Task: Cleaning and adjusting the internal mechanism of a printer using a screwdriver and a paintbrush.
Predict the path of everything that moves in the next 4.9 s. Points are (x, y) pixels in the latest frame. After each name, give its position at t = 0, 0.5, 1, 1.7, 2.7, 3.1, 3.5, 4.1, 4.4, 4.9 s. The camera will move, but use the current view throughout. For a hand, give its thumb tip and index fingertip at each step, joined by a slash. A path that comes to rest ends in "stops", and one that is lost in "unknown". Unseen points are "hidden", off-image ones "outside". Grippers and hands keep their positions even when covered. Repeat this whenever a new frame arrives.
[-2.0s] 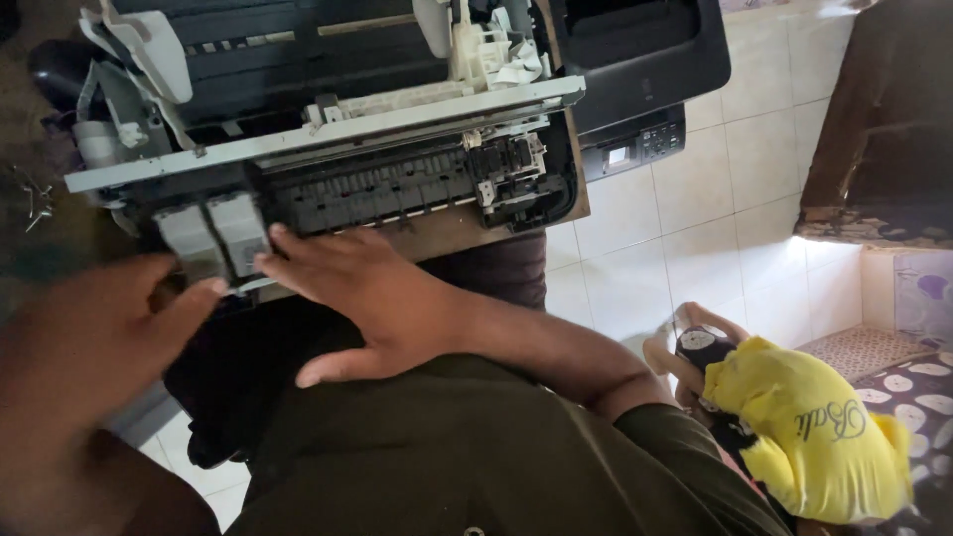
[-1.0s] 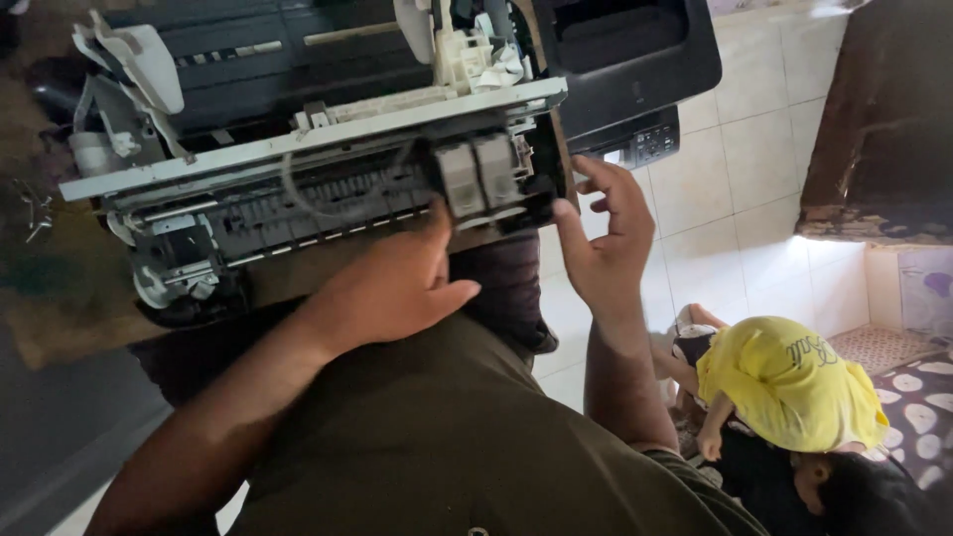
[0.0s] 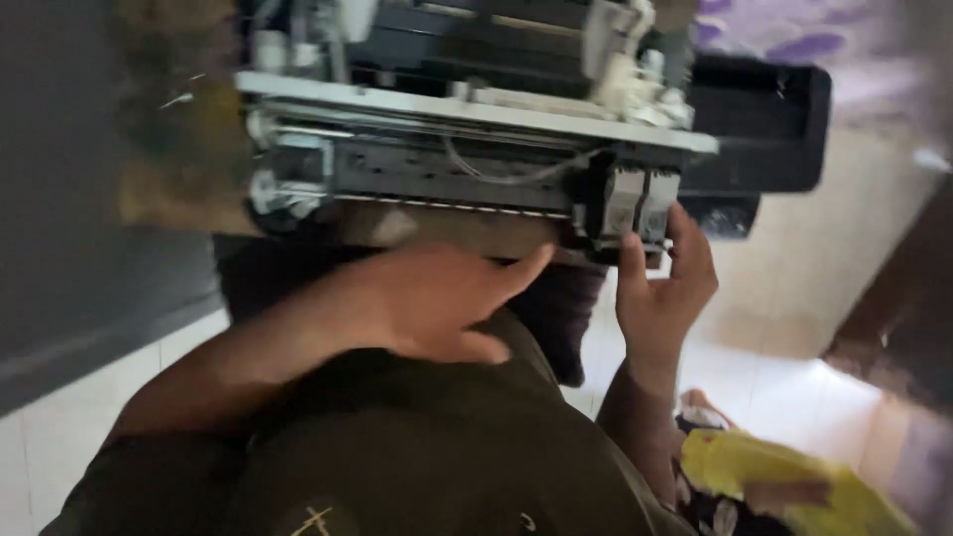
print carriage with grey covers: (637, 205) (395, 192) (311, 182) (311, 174) stops
left hand: (502, 352)/(542, 247) (139, 158)/(87, 66) (175, 152)/(137, 109) (194, 101)/(159, 52) (163, 64)/(193, 59) (171, 49)/(194, 55) (168, 55)/(175, 39) (196, 72)/(213, 62) (233, 149)/(233, 192) (248, 159)/(230, 204)
right hand: (628, 237)/(672, 207) (395, 262)/(427, 187) (371, 270)/(366, 189) (442, 224)/(437, 191) (443, 222)/(441, 192) (442, 228)/(437, 196) (442, 232)/(437, 200) (490, 249)/(483, 213) (494, 248)/(485, 213) (532, 246)/(531, 208)

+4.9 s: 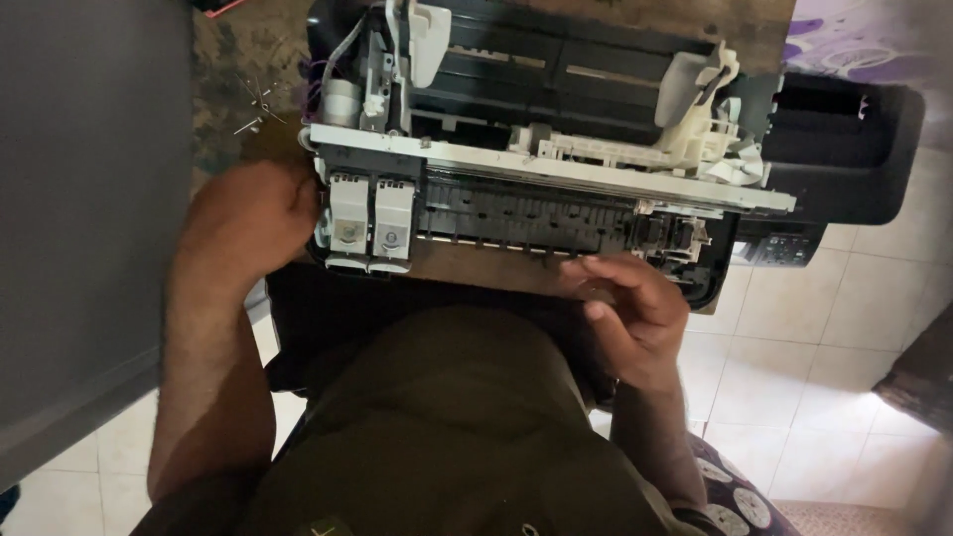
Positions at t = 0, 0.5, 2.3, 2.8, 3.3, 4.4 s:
left hand: (309, 192)/(290, 234) (319, 189)/(291, 223) outside unknown
right hand: (587, 305)/(589, 266) (531, 320)/(525, 267) (466, 315)/(459, 265) (500, 350)/(499, 295) (471, 371)/(468, 314) (469, 371)/(460, 346)

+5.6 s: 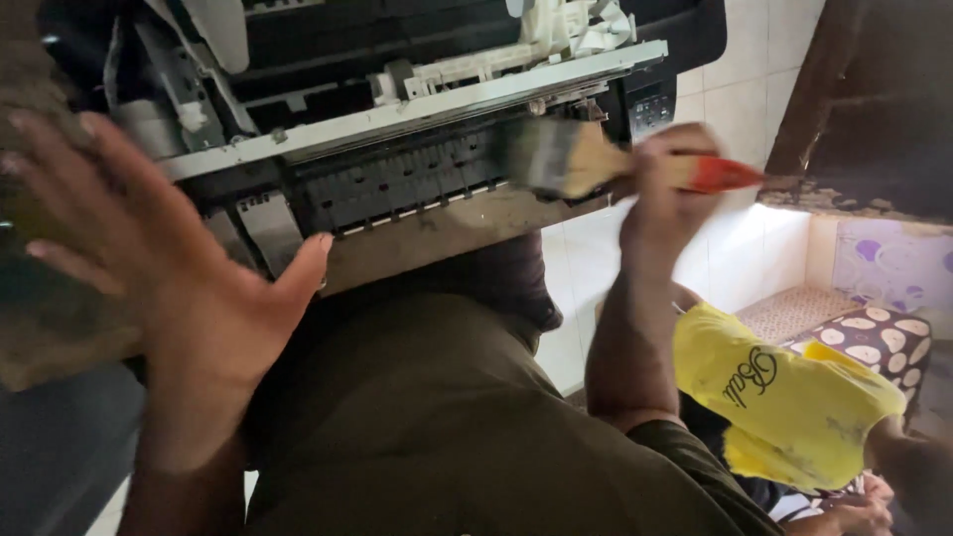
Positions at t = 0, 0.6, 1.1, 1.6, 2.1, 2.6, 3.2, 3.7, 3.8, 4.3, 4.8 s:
wooden paintbrush with red handle tip: (618, 164) (510, 183) (524, 178) (560, 174) (580, 178) (610, 164) (675, 121) (633, 168) (609, 172) (654, 172) (586, 202)
right hand: (641, 141)/(653, 156) (516, 184)/(531, 181) (524, 169)/(547, 166) (576, 175)/(582, 176) (593, 173)/(589, 183) (630, 158)/(624, 170) (686, 96)/(689, 130) (650, 153)/(651, 167) (623, 165)/(626, 172) (664, 172)/(669, 169) (579, 201)/(587, 205)

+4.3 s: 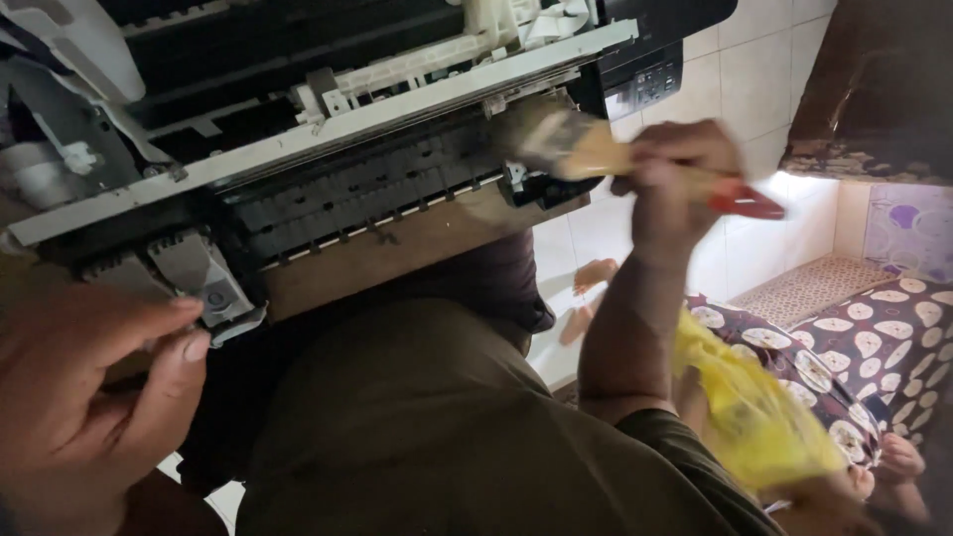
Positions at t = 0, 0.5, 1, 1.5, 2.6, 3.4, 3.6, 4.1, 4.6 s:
wooden paintbrush with red handle tip: (625, 159) (544, 199) (579, 190) (520, 202) (399, 256) (541, 156) (578, 134) (599, 131) (603, 128)
left hand: (201, 328)/(188, 304) (267, 342)/(257, 312) (455, 293)/(446, 259) (344, 378)/(309, 392) (244, 319)/(252, 303) (238, 325)/(242, 310) (253, 332)/(265, 318) (261, 336)/(270, 318) (184, 327)/(191, 296)
right hand: (636, 160)/(643, 155) (535, 198)/(545, 202) (573, 186)/(596, 181) (520, 212)/(539, 192) (399, 268)/(418, 263) (534, 157)/(534, 162) (582, 127)/(583, 139) (591, 120)/(586, 137) (609, 121)/(609, 144)

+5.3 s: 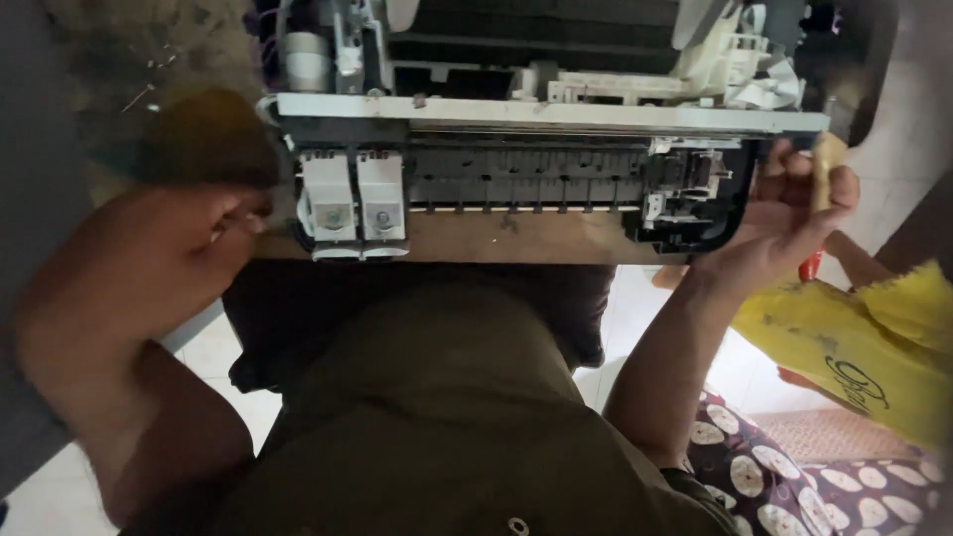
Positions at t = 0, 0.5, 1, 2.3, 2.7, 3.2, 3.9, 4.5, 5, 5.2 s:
open printer chassis: (536, 104) (539, 122) (562, 153) stops
print carriage with grey covers: (354, 195) (354, 195) (354, 195) (354, 195) (354, 195) (354, 195) (649, 224) stops
wooden paintbrush with red handle tip: (823, 171) (819, 185) (834, 210) (622, 261) (603, 264) (682, 296) (803, 321) (585, 328) (362, 275) (340, 253)
left hand: (243, 226)/(268, 225) (268, 231)/(240, 246) (314, 252)/(298, 198) (264, 272)/(258, 260) (297, 263)/(282, 233) (302, 264)/(279, 238) (589, 340)/(604, 235) (593, 353)/(579, 298) (393, 247)/(399, 245) (364, 230)/(371, 221)
right hand: (842, 220)/(837, 176) (830, 220)/(824, 184) (832, 231)/(845, 214) (612, 285)/(615, 257) (598, 276)/(602, 254) (686, 303)/(664, 280) (885, 351)/(832, 322) (591, 354)/(577, 313) (575, 354)/(564, 312) (561, 353)/(547, 316)

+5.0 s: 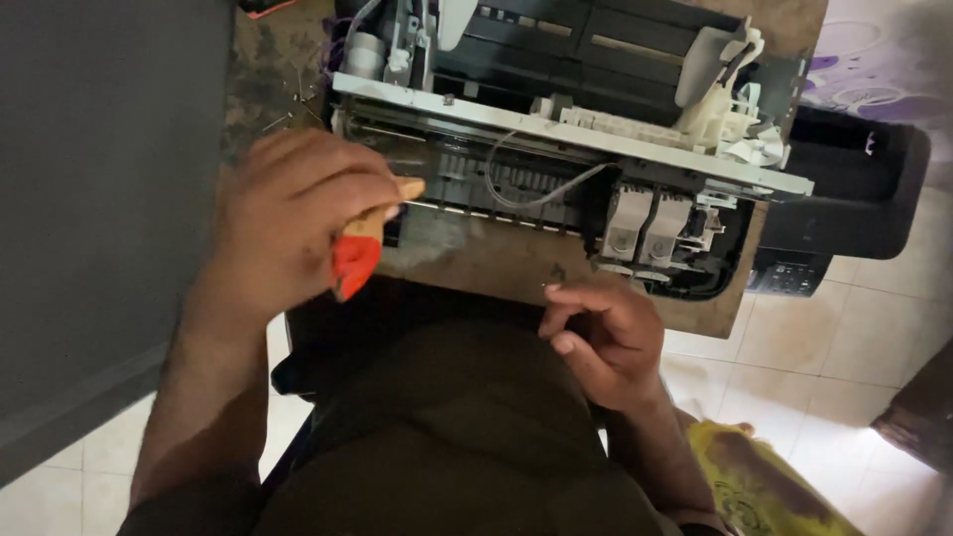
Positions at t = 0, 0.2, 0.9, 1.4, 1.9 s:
wooden paintbrush with red handle tip: (369, 220) (355, 198) (480, 269) (385, 213) (483, 271)
left hand: (402, 205)/(407, 197) (380, 185)/(386, 172) (485, 242)/(499, 249) (398, 187)/(406, 192) (495, 253)/(511, 247)
right hand: (555, 335)/(550, 293) (541, 333)/(534, 296) (532, 336)/(536, 291) (526, 338)/(521, 299) (506, 348)/(547, 288)

